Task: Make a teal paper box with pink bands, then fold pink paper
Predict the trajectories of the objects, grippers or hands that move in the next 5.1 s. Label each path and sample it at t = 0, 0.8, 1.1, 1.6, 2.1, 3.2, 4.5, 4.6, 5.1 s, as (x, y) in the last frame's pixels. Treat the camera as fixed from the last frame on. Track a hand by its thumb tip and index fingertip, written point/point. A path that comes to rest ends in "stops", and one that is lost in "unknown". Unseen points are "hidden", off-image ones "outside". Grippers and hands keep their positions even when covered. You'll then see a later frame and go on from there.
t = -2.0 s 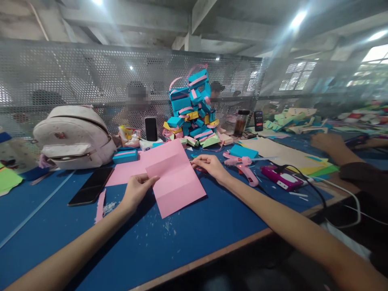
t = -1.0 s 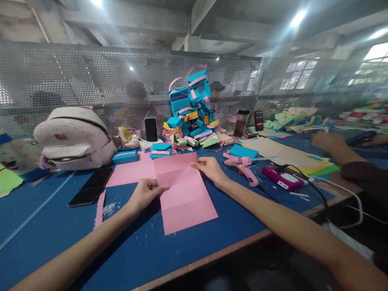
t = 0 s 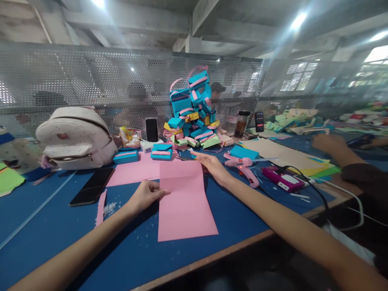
creased pink paper sheet: (184, 196) (174, 181) (170, 176) (165, 171) (163, 170) (182, 192) (182, 197) (182, 196) (180, 189)
left hand: (168, 190)/(165, 192) (159, 177)/(157, 178) (155, 173)/(154, 174) (151, 171)/(150, 171) (150, 171)/(148, 169) (166, 188)/(165, 188) (165, 191)/(165, 190) (165, 189)/(164, 189) (164, 185)/(163, 185)
right hand: (195, 157)/(189, 154) (186, 174)/(193, 180) (186, 172)/(193, 178) (185, 173)/(191, 178) (185, 174)/(189, 177) (192, 161)/(192, 166) (194, 158)/(194, 164) (194, 158)/(193, 164) (185, 184)/(184, 180)

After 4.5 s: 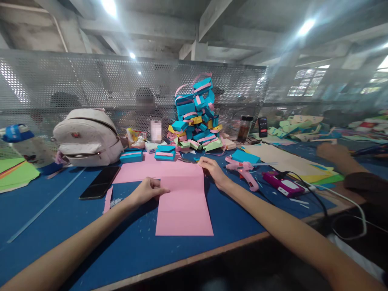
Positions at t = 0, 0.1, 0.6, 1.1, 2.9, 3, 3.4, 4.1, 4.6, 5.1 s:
creased pink paper sheet: (183, 196) (183, 195) (182, 188) (183, 190) (183, 195) (183, 195) (183, 196) (183, 196) (181, 191) (171, 176)
right hand: (196, 160)/(196, 165) (196, 159)/(195, 165) (187, 183)/(185, 180) (190, 169)/(193, 171) (196, 160)/(195, 165) (196, 160)/(195, 165) (195, 160)/(193, 164) (194, 161)/(191, 162) (189, 171)/(188, 171) (187, 178)/(193, 185)

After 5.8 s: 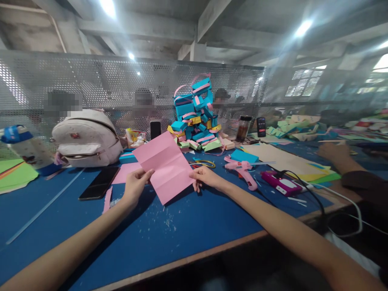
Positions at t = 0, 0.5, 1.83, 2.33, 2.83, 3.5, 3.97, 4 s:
creased pink paper sheet: (165, 168) (165, 168) (181, 188) (182, 194) (182, 196) (181, 193) stops
left hand: (153, 169)/(153, 169) (152, 170)/(152, 170) (165, 182)/(165, 182) (167, 187)/(166, 186) (165, 183)/(166, 182) (169, 187)/(170, 185) (166, 186)/(166, 185) (166, 186)/(166, 185)
right hand: (188, 174)/(194, 182) (190, 169)/(193, 186) (189, 171)/(188, 173) (191, 165)/(188, 170) (194, 161)/(191, 171) (196, 159)/(194, 166) (195, 165)/(190, 161) (195, 166)/(189, 162)

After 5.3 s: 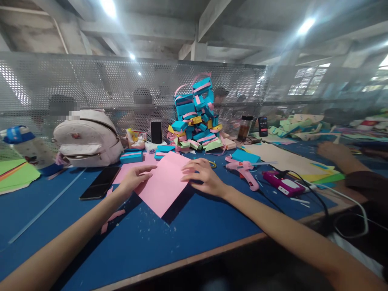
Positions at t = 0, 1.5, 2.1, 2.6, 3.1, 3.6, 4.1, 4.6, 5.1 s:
creased pink paper sheet: (165, 183) (177, 182) (177, 182) (176, 189) (177, 191) (177, 186) stops
left hand: (155, 173)/(155, 169) (162, 188)/(170, 188) (163, 189)/(169, 190) (161, 199)/(166, 202) (161, 202)/(164, 203) (165, 193)/(168, 195) (164, 201)/(175, 198) (165, 203)/(174, 198) (167, 198)/(170, 199)
right hand: (190, 181)/(182, 180) (191, 187)/(196, 193) (189, 188)/(195, 194) (191, 192)/(196, 197) (192, 189)/(194, 196) (191, 190)/(193, 196) (187, 196)/(182, 193) (186, 194)/(183, 197) (176, 199)/(179, 199)

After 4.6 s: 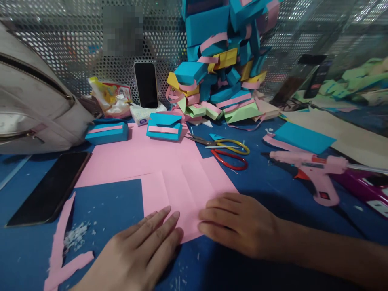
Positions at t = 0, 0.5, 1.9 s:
left hand: (165, 249)/(183, 232) (169, 235)/(175, 232) (166, 258)/(181, 237)
right hand: (209, 229)/(200, 227) (185, 228)/(191, 224) (186, 218)/(191, 219)

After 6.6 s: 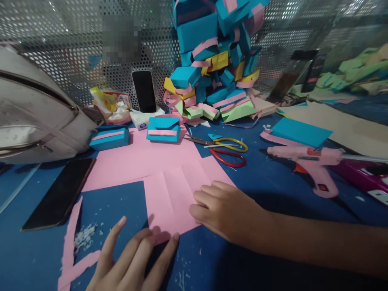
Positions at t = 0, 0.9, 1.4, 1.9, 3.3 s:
left hand: outside/(177, 239) (168, 262)/(185, 238) (167, 261)/(185, 237) (176, 263)/(186, 232) (171, 225)/(209, 218)
right hand: (198, 212)/(203, 215) (222, 244)/(201, 228) (242, 222)/(217, 210) (248, 198)/(237, 200) (222, 211)/(218, 210)

